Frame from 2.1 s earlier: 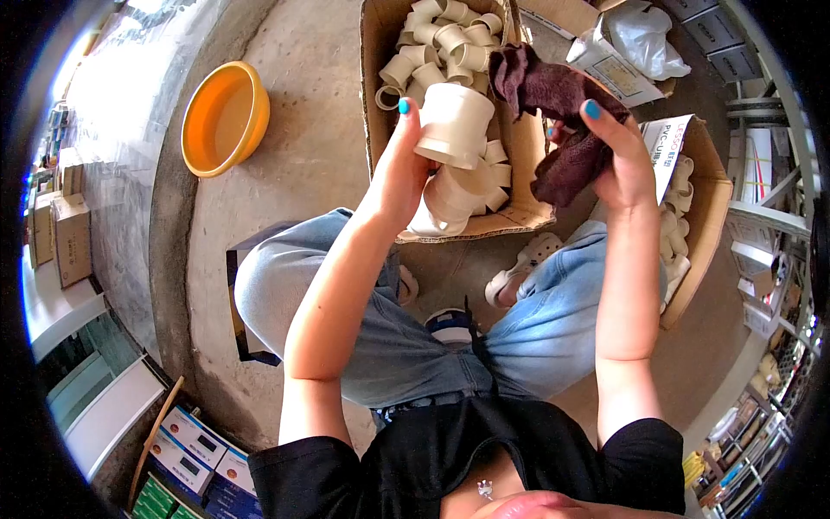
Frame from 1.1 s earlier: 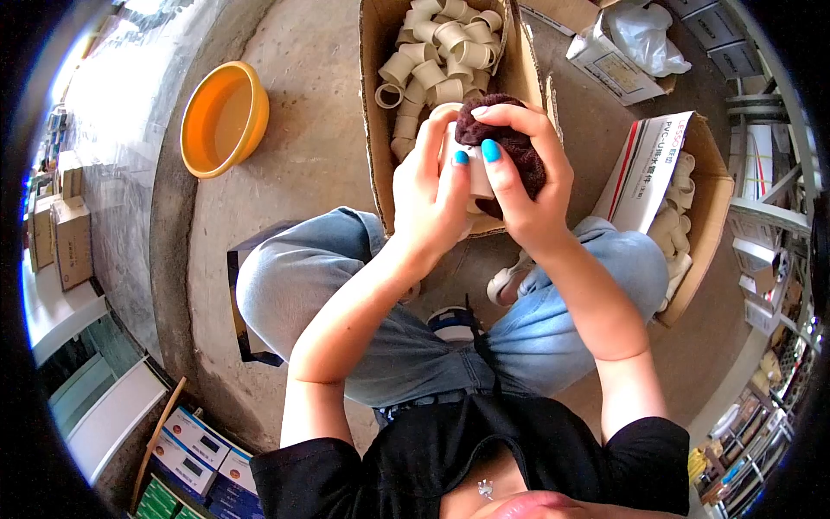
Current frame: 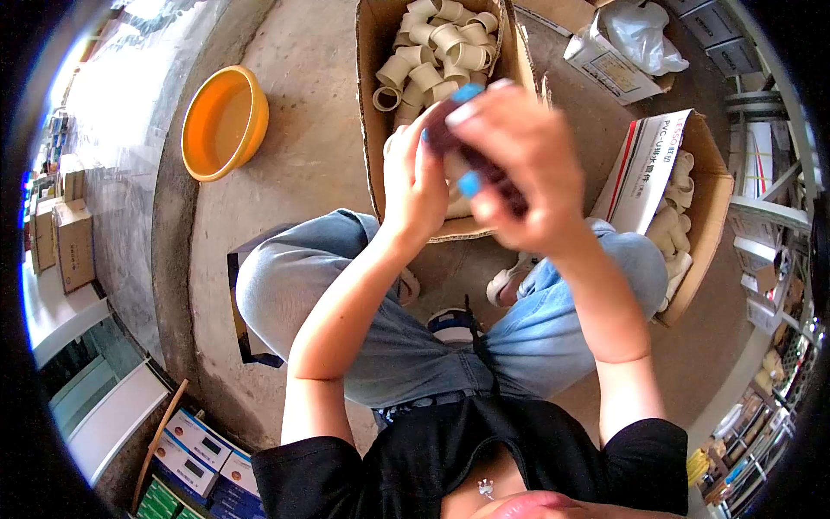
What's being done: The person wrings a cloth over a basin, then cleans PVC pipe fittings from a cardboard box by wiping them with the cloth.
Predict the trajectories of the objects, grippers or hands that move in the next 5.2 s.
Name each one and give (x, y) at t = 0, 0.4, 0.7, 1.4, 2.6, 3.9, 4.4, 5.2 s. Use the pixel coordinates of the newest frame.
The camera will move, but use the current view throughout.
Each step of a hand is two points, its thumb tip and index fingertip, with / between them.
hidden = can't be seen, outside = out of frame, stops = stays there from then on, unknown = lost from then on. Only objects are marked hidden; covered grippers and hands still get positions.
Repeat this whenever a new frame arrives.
dark brown cloth: (475, 156) (496, 166) (489, 146) (501, 162) (448, 160) (457, 168) (491, 155) (461, 175)
large white PVC pipe fitting: (456, 179) (468, 178) (465, 182) (454, 179) hidden (450, 178) (438, 177) (448, 183)
left hand: (429, 138)/(441, 118) (426, 144)/(421, 122) (421, 133)/(414, 117) (392, 126)/(408, 122) (393, 144)/(423, 119) (400, 133)/(440, 118) (401, 130)/(444, 118) (421, 137)/(445, 139)
right hand: (482, 173)/(478, 113) (482, 131)/(462, 114) (497, 151)/(472, 118) (507, 157)/(486, 121) (442, 185)/(420, 146) (480, 189)/(450, 172) (496, 171)/(481, 127) (472, 200)/(450, 163)

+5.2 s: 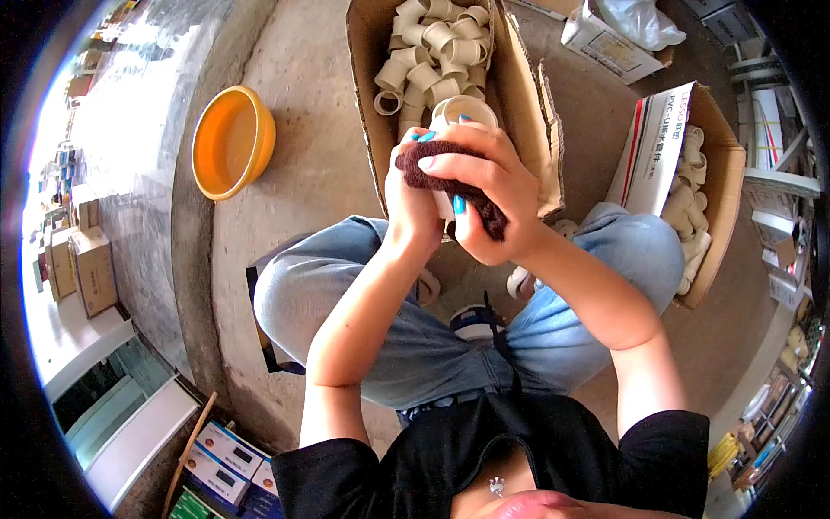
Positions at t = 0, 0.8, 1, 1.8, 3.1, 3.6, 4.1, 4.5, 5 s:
dark brown cloth: (451, 174) (470, 164) (439, 138) (468, 146) (469, 145) (478, 162) (506, 154) (460, 159) (435, 153)
large white PVC pipe fitting: (445, 182) (450, 173) (472, 153) (441, 179) (447, 181) (451, 186) (470, 181) (475, 162) (457, 162)
left hand: (413, 139)/(437, 138) (408, 128)/(460, 134) (397, 133)/(451, 127) (383, 121)/(443, 102) (394, 138)/(433, 125) (408, 140)/(442, 134) (415, 125)/(452, 132) (408, 123)/(463, 117) (404, 147)/(439, 121)
right hand: (467, 197)/(438, 163) (471, 174)/(452, 127) (402, 211)/(424, 129) (474, 154)/(458, 131) (489, 161)/(461, 136) (487, 180)/(466, 148) (496, 142)/(477, 118) (461, 176)/(441, 144) (447, 200)/(416, 164)

